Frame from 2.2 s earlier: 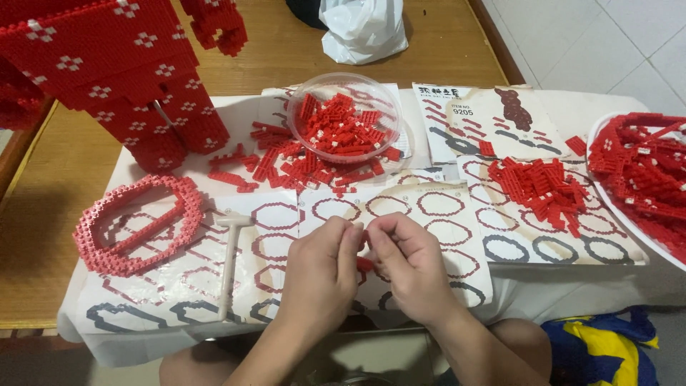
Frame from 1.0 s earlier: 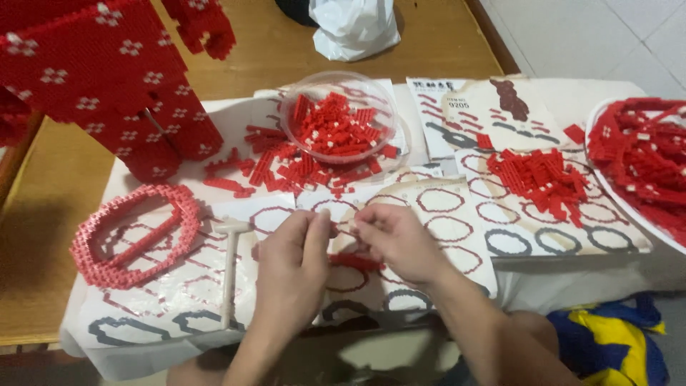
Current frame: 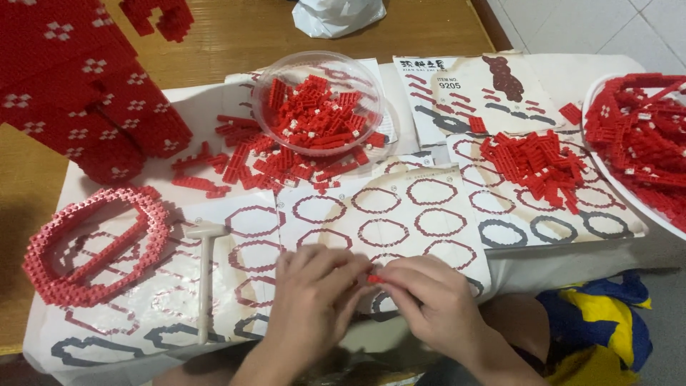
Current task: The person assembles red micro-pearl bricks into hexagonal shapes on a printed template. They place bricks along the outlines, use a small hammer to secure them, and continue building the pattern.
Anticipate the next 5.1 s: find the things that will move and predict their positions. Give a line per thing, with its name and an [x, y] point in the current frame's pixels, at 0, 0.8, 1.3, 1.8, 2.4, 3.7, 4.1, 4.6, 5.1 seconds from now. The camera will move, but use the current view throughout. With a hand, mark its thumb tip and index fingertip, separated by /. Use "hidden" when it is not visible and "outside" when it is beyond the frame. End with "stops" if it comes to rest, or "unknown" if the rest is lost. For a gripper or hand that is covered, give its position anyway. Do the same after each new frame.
long red brick strip: [362, 278] [356, 248] [355, 235] [358, 237] stops
left hand: [370, 282]/[370, 264] [354, 260]/[354, 268] [357, 246]/[358, 257] [353, 244]/[357, 254] [355, 248]/[360, 252] [356, 270]/[357, 248] [354, 274]/[356, 256] stops
right hand: [383, 284]/[380, 277] [380, 268]/[378, 260] [381, 249]/[376, 250] [377, 258]/[390, 247] [381, 251]/[381, 244] [379, 244]/[381, 238] [378, 244]/[379, 239] [377, 246]/[380, 246] [378, 244]/[381, 244]

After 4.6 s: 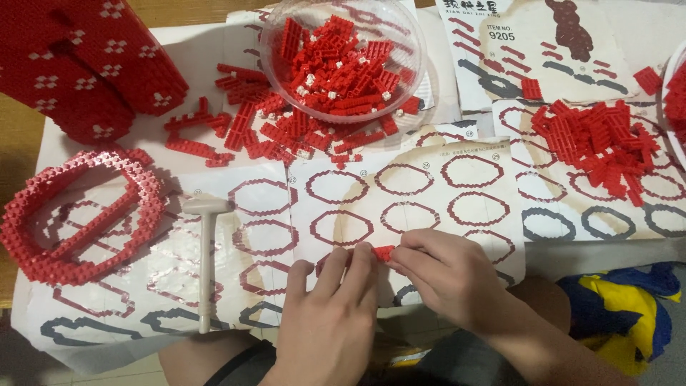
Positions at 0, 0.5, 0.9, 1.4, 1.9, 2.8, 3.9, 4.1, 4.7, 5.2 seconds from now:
small off-white plastic hammer: [207, 261] [207, 261] [207, 261] [207, 261] [207, 261] [207, 261] [213, 263] [329, 311] [376, 324] [364, 357]
long red brick strip: [371, 254] [372, 255] [372, 254] [370, 253] [370, 253] [368, 252] [353, 261] [353, 263] [358, 263] [353, 259]
left hand: [362, 292]/[367, 264] [359, 293]/[368, 262] [359, 296]/[370, 259] [359, 294]/[368, 260] [358, 293]/[367, 259] [360, 297]/[367, 257] [219, 319]/[217, 318] [330, 360]/[332, 354] outside [367, 377]/[371, 385]
right hand: [392, 259]/[396, 258] [394, 257]/[398, 257] [400, 256]/[394, 256] [394, 259]/[392, 253] [398, 258]/[390, 250] [401, 257]/[392, 253] [397, 259]/[385, 257] [393, 259]/[383, 260] [401, 259]/[385, 255] [394, 260]/[382, 253]

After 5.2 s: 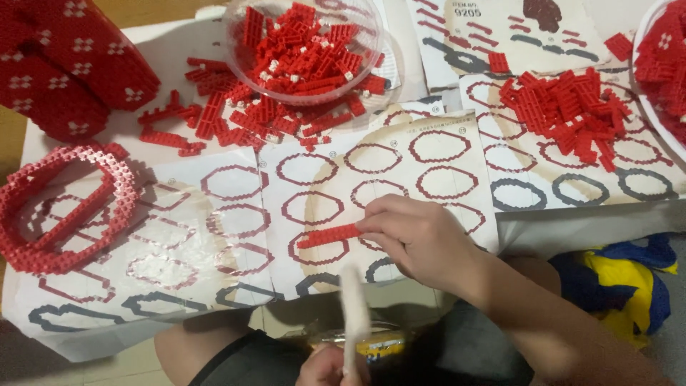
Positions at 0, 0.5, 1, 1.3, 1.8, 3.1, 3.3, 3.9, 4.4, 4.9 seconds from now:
small off-white plastic hammer: [352, 332] [350, 292] [351, 294] [345, 307] [339, 313] [175, 244] stops
left hand: [355, 351]/[360, 359] [350, 347]/[353, 350] [347, 349]/[353, 347] [352, 354]/[354, 365] [340, 349]/[350, 359] [278, 286]/[251, 262] [367, 301]/[334, 240] [336, 276]/[340, 238] [371, 302]/[338, 233] [364, 299]/[338, 234]
right hand: [369, 234]/[358, 228] [373, 228]/[361, 227] [369, 232]/[360, 226] [374, 230]/[358, 223] [372, 230]/[360, 224] [361, 245]/[354, 234] [364, 244]/[354, 231] [367, 242]/[356, 228] [356, 179]/[347, 171] [321, 166]/[314, 163]

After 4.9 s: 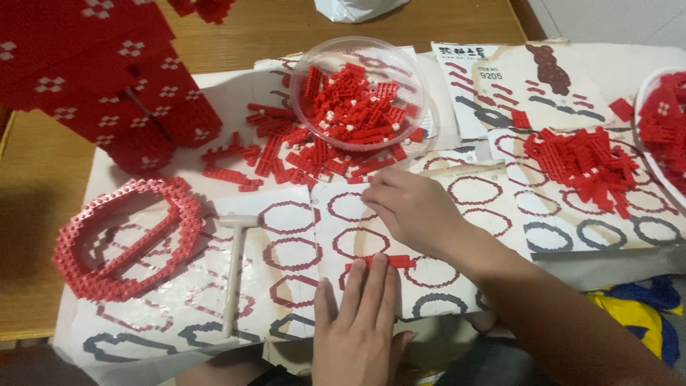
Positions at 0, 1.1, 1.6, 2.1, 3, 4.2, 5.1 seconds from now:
left hand: [408, 332]/[391, 266] [405, 319]/[386, 261] [401, 322]/[386, 262] [401, 323]/[385, 262] [395, 329]/[385, 264] [396, 318]/[390, 260] [399, 314]/[389, 257]
right hand: [372, 201]/[364, 198] [426, 264]/[421, 256] [419, 262]/[415, 255] [419, 262]/[414, 255] [417, 268]/[415, 252] [422, 275]/[413, 257] [426, 263]/[420, 254]

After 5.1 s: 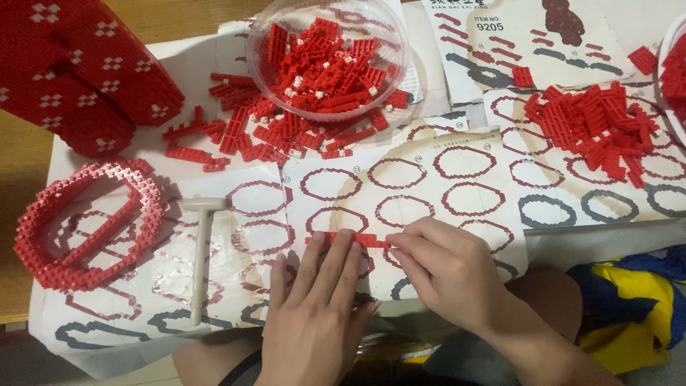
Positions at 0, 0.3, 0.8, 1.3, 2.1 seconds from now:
small off-white plastic hammer: [200, 256] [200, 256] [200, 256] [196, 260] [363, 297]
left hand: [372, 301]/[357, 243] [373, 299]/[359, 242] [315, 301]/[273, 254] [201, 288]/[183, 285] [360, 337]/[364, 343]

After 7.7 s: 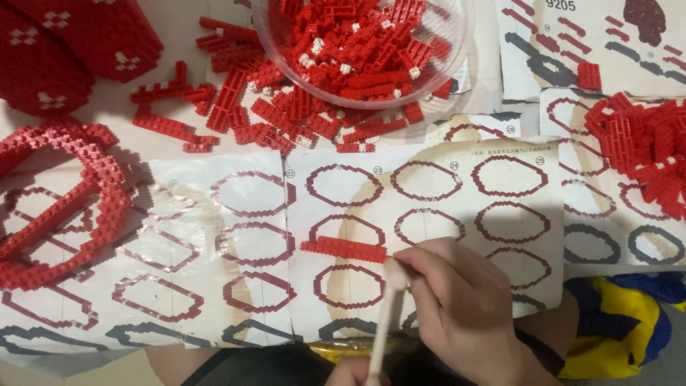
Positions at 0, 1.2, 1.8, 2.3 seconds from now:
small off-white plastic hammer: [384, 327] hidden [331, 233] [281, 230]
long red brick strip: [344, 250] [353, 254] [350, 249] [363, 245]
tiny red brick: hidden [400, 267] [393, 287] hidden
right hand: [419, 266]/[402, 254] [417, 273]/[406, 256] [403, 294]/[400, 280] [393, 253]/[351, 251]

